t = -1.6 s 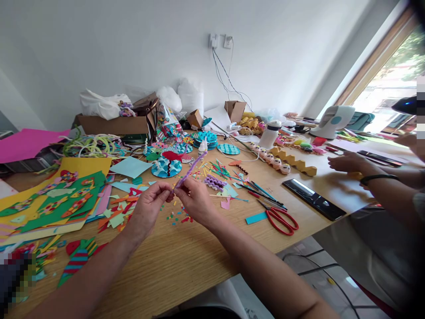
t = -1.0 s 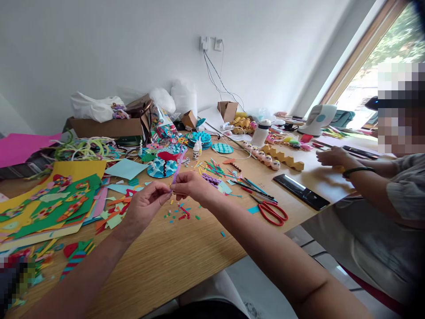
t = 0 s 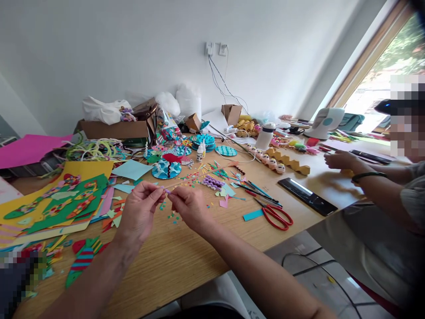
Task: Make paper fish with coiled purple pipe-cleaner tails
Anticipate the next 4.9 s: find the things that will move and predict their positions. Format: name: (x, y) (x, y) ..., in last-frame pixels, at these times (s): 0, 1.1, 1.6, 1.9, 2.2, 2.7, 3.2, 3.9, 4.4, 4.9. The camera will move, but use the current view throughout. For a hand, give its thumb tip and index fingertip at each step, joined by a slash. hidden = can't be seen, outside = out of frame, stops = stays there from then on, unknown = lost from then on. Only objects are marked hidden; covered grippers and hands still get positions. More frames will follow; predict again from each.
purple pipe cleaner: (167, 191) (185, 171) (179, 215) (175, 190) (171, 190) (172, 189) (168, 191) (168, 188) (182, 210) (176, 192)
thin wooden stick: (194, 174) hidden (223, 231) (213, 178) (197, 181) (195, 181) (193, 180) (184, 170) (213, 218) (191, 180)
left hand: (166, 188)/(159, 190) (169, 196)/(163, 195) (177, 218)/(172, 216) (174, 192)/(168, 192) (171, 188)/(165, 188) (170, 191)/(169, 192) (168, 189)/(173, 191) (162, 186)/(165, 188) (175, 212)/(178, 220) (171, 190)/(171, 194)
right hand: (168, 195)/(169, 206) (172, 202)/(169, 201) (184, 210)/(186, 215) (179, 192)/(181, 199) (175, 188)/(175, 193) (175, 185)/(173, 194) (170, 189)/(167, 195) (175, 195)/(174, 200) (191, 201)/(195, 207) (177, 197)/(179, 202)

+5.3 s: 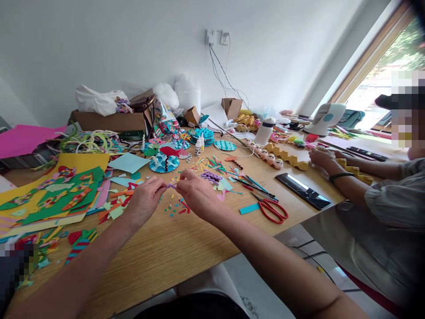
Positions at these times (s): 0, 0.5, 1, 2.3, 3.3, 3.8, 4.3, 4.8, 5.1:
purple pipe cleaner: (171, 186) (170, 188) (167, 186) (168, 189) (169, 192) (171, 184) (178, 201) (173, 185) (171, 184)
thin wooden stick: (197, 181) (207, 191) (210, 189) (184, 176) (196, 182) (189, 175) stops
left hand: (168, 186)/(168, 192) (165, 189)/(166, 195) (166, 187)/(169, 189) (165, 187)/(168, 189) (165, 195)/(171, 197) (168, 186)/(172, 187) (171, 201)/(176, 205) (168, 190)/(172, 192) (165, 188)/(169, 189)
right hand: (180, 187)/(179, 193) (177, 186)/(176, 190) (173, 187)/(173, 191) (170, 194)/(174, 203) (178, 193)/(182, 195) (178, 187)/(177, 191) (186, 193)/(187, 199) (178, 186)/(181, 187) (176, 183)/(179, 187)

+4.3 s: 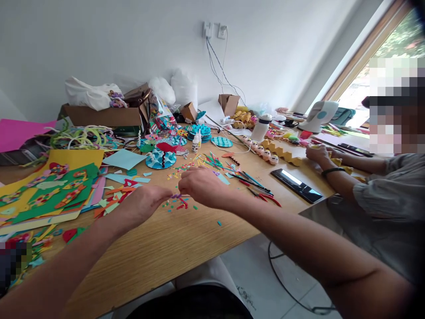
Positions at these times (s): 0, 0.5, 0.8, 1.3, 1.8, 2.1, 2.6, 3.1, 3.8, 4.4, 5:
purple pipe cleaner: (176, 197) (170, 181) (169, 180) (166, 182) (164, 181) (163, 187) (169, 188) (174, 189) (169, 187) (171, 184) (172, 179)
thin wooden stick: (187, 172) (187, 174) (186, 173) (184, 173) (181, 168) (183, 167) (187, 168) (189, 167) (187, 168) (191, 177) (193, 179)
left hand: (169, 196)/(174, 200) (166, 186)/(170, 188) (163, 184)/(167, 185) (162, 186)/(166, 182) (161, 182)/(164, 186) (167, 188)/(166, 190) (171, 193)/(174, 196) (172, 192)/(174, 195) (169, 192)/(171, 194) (165, 185)/(169, 189) (163, 183)/(167, 185)
right hand: (183, 189)/(184, 195) (176, 182)/(178, 183) (174, 179)/(177, 182) (172, 178)/(175, 183) (165, 187)/(168, 188) (173, 191)/(167, 189) (174, 188)/(175, 191) (178, 179)/(178, 182) (173, 185)/(174, 192) (171, 183)/(174, 187) (170, 176)/(175, 182)

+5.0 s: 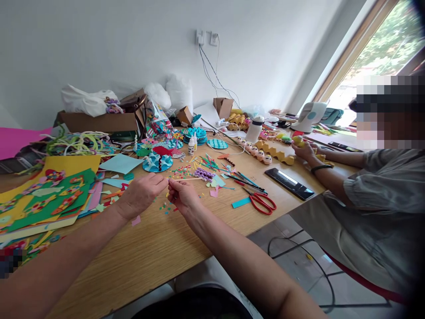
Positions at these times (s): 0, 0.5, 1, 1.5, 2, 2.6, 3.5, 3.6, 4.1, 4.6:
purple pipe cleaner: (168, 181) (166, 178) (166, 178) (161, 162) (159, 169) (153, 176) (153, 174) (159, 178) (155, 180) (164, 181)
thin wooden stick: (189, 180) (188, 178) (190, 178) (193, 178) (194, 186) (212, 180) (231, 174) (235, 181) (237, 193) (237, 193)
left hand: (160, 185)/(163, 187) (159, 181)/(165, 183) (162, 178)/(165, 183) (159, 162)/(161, 153) (165, 177)/(167, 176) (164, 178)/(163, 180) (164, 179)/(160, 177) (171, 183)/(167, 180) (168, 183)/(165, 184) (159, 179)/(158, 180)
right hand: (167, 178)/(171, 184) (166, 178)/(168, 183) (169, 179)/(167, 181) (168, 172)/(170, 174) (167, 177)/(168, 180) (161, 185)/(166, 186) (236, 179)/(234, 184) (237, 183)/(235, 188) (160, 188)/(166, 186) (169, 179)/(172, 181)

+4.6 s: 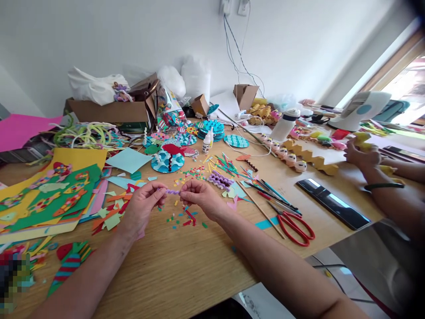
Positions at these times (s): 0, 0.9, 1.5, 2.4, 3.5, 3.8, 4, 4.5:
purple pipe cleaner: (172, 192) (172, 187) (173, 187) (173, 189) (218, 184) stops
left hand: (167, 190)/(166, 190) (155, 182)/(162, 182) (160, 187)/(157, 184) (163, 189)/(159, 185) (153, 210)/(165, 206) (148, 223)/(157, 206) (156, 223)/(161, 206) (161, 227)/(171, 210)
right hand: (178, 194)/(183, 193) (188, 188)/(190, 187) (186, 189)/(189, 188) (185, 194)/(187, 194) (210, 227)/(205, 226) (211, 240)/(208, 218) (208, 241)/(209, 216) (194, 249)/(193, 218)

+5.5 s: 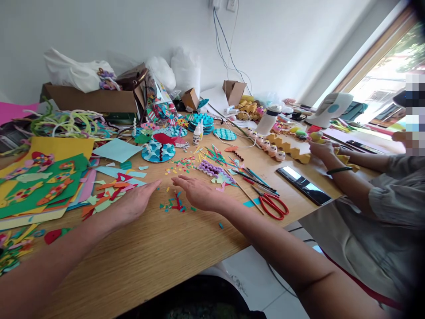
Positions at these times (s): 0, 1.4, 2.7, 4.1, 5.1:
bunch of small colorful paper scraps: (175, 203) (178, 205) (164, 212) (182, 214) (183, 214)
left hand: (147, 193)/(161, 181) (161, 215)/(175, 204) (144, 193)/(151, 187) (150, 219)/(159, 216) (153, 224)/(159, 220)
right hand: (189, 191)/(171, 181) (183, 243)/(186, 212) (156, 226)/(160, 207) (185, 218)/(188, 203) (196, 237)/(193, 210)

